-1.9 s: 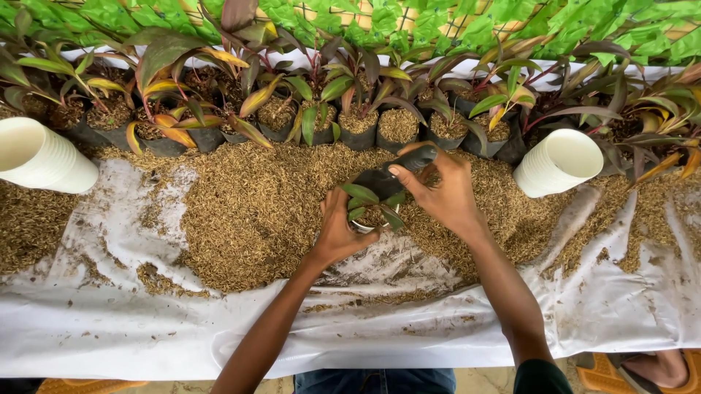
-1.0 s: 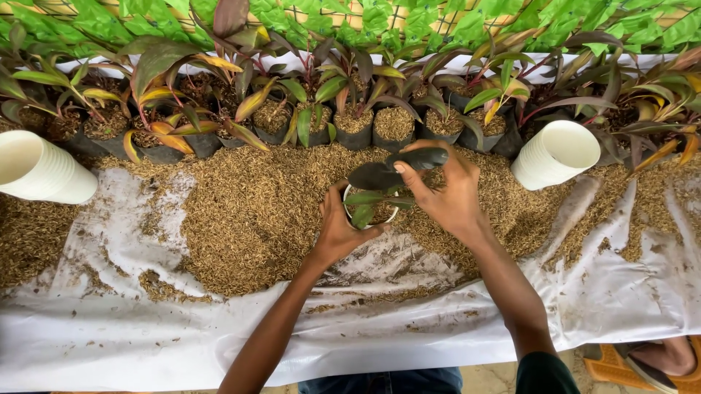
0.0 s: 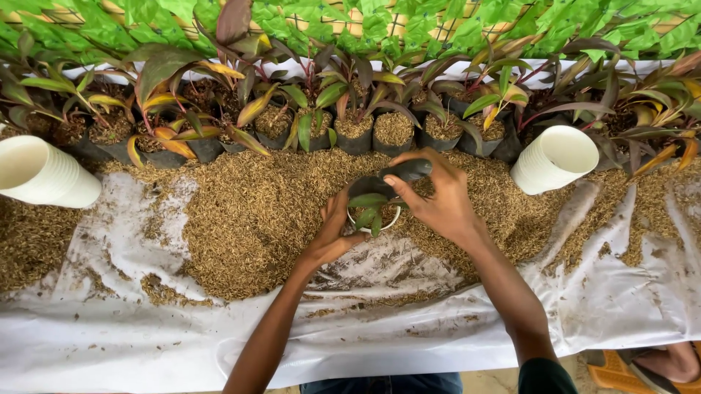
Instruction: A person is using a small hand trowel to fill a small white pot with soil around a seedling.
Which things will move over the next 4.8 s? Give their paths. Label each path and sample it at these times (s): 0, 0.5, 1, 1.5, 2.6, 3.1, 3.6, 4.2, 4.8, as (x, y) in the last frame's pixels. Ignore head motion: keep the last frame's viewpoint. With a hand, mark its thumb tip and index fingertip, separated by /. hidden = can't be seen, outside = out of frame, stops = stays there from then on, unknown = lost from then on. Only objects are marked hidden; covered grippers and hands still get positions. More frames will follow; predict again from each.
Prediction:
small black hand trowel: (389, 180) (391, 182) (384, 194) (388, 195) (386, 198) (391, 189) (397, 189) (388, 198) (406, 183)
left hand: (369, 237)/(353, 182) (357, 240)/(351, 184) (371, 241)/(357, 184) (371, 236)/(358, 183) (382, 236)/(353, 183) (380, 234)/(352, 187) (377, 234)/(350, 187) (381, 236)/(349, 187) (380, 233)/(366, 195)
right hand: (393, 178)/(395, 165) (396, 182)/(399, 168) (388, 194)/(388, 182) (392, 195)/(394, 180) (386, 198)/(389, 185) (396, 186)/(401, 175) (403, 184)/(410, 171) (387, 202)/(390, 188) (408, 172)/(418, 165)

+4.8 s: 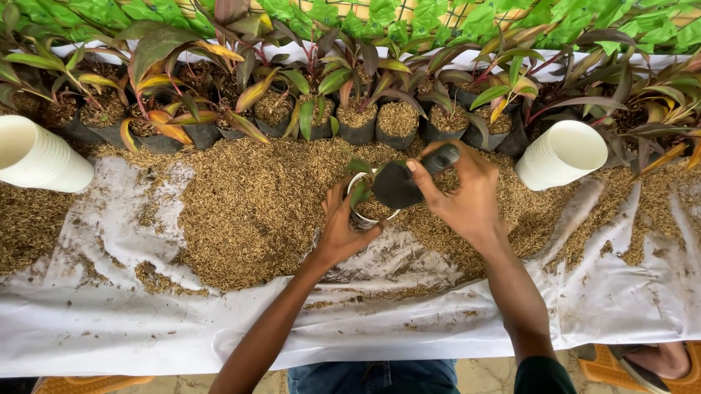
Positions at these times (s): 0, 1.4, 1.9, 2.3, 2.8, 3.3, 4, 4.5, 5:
small black hand trowel: (413, 175) (397, 191) (395, 192) (397, 193) (402, 190) (406, 191) (404, 197) (429, 184) (429, 176)
right hand: (415, 164)/(426, 157) (402, 196)/(399, 180) (398, 193)/(397, 179) (403, 200)/(397, 185) (404, 196)/(404, 178) (408, 193)/(414, 172) (406, 208)/(405, 188) (427, 199)/(417, 178) (426, 189)/(415, 173)

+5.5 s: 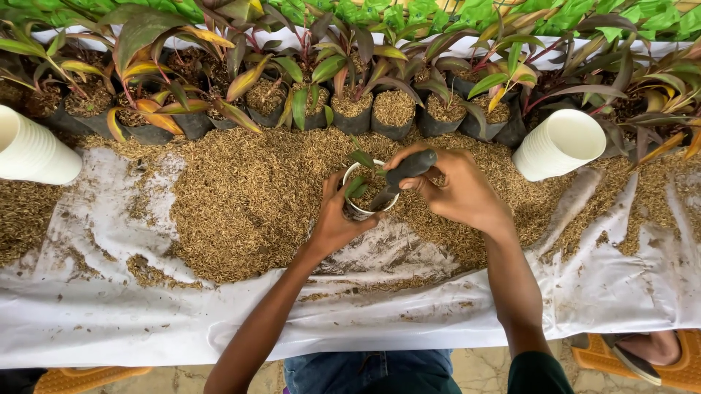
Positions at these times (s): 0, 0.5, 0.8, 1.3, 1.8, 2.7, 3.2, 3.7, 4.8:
small black hand trowel: (400, 176) (399, 175) (399, 177) (378, 190) (380, 186) (387, 179) (398, 176) (407, 172) (401, 180)
right hand: (405, 183)/(390, 166) (409, 179)/(395, 161) (403, 180)/(405, 161) (383, 201)/(377, 182) (394, 188)/(394, 167) (396, 184)/(397, 165) (399, 181)/(415, 162) (405, 171)/(423, 150) (398, 185)/(412, 167)

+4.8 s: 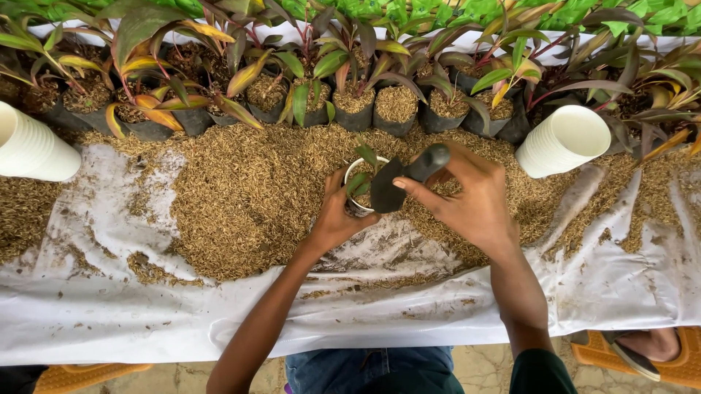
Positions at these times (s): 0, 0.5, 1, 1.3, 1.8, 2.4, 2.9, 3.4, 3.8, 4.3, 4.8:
small black hand trowel: (405, 177) (403, 177) (391, 181) (398, 175) (398, 173) (388, 179) (383, 190) (402, 180) (491, 122) (426, 141) (430, 133)
left hand: (379, 216)/(370, 180) (380, 216)/(370, 179) (378, 217)/(367, 178) (385, 221)/(370, 177) (376, 217)/(367, 176) (376, 217)/(365, 175) (377, 218)/(368, 178) (378, 217)/(370, 175) (379, 218)/(370, 178) (383, 220)/(373, 180) (386, 217)/(358, 165)
right hand: (402, 182)/(417, 164) (402, 179)/(418, 164) (391, 188)/(401, 170) (399, 182)/(407, 165) (404, 178)/(408, 154) (405, 186)/(386, 165) (401, 194)/(381, 175) (414, 184)/(404, 167) (488, 117)/(508, 109) (433, 142)/(441, 122) (436, 130)/(446, 110)

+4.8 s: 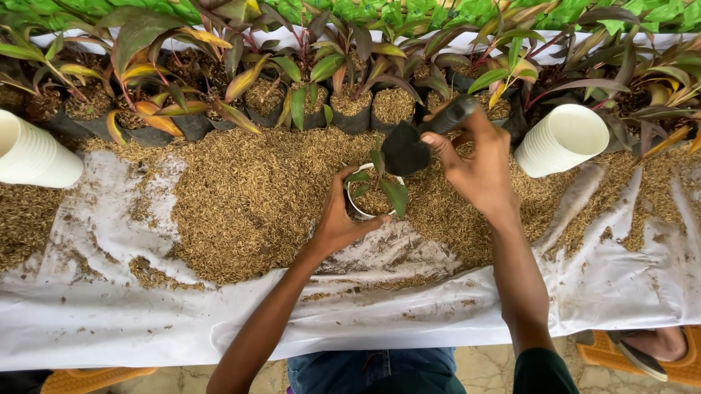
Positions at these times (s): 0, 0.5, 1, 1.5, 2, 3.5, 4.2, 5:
small black hand trowel: (425, 136) (412, 141) (402, 145) (402, 146) (406, 141) (406, 155) (417, 155) (424, 142)
left hand: (384, 219)/(355, 168) (385, 220)/(351, 167) (375, 223)/(331, 156) (380, 221)/(327, 158) (379, 222)/(338, 162) (380, 221)/(341, 162) (381, 222)/(338, 166) (380, 220)/(337, 167)
right hand: (431, 132)/(441, 112) (410, 142)/(413, 123) (410, 148)/(404, 129) (412, 152)/(405, 135) (419, 141)/(416, 126) (413, 162)/(403, 141) (428, 158)/(422, 143) (430, 140)/(437, 128)

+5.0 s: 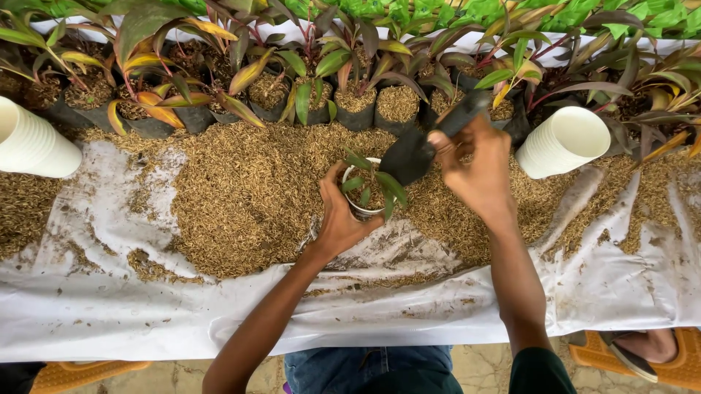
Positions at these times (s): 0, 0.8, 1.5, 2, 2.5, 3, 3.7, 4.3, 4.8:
small black hand trowel: (430, 139) (425, 135) (422, 138) (406, 145) (415, 140) (406, 143) (397, 147) (408, 140) (399, 145)
left hand: (383, 216)/(341, 163) (374, 207)/(366, 178) (369, 206)/(362, 183) (370, 207)/(362, 182) (372, 205)/(362, 176) (374, 206)/(361, 174) (375, 206)/(362, 174) (377, 207)/(355, 167) (379, 209)/(353, 180)
right hand: (436, 136)/(444, 125) (432, 138)/(439, 126) (433, 139)/(436, 124) (413, 152)/(412, 140) (419, 143)/(422, 130) (417, 151)/(412, 137) (408, 152)/(394, 134) (421, 146)/(412, 128) (411, 152)/(399, 136)

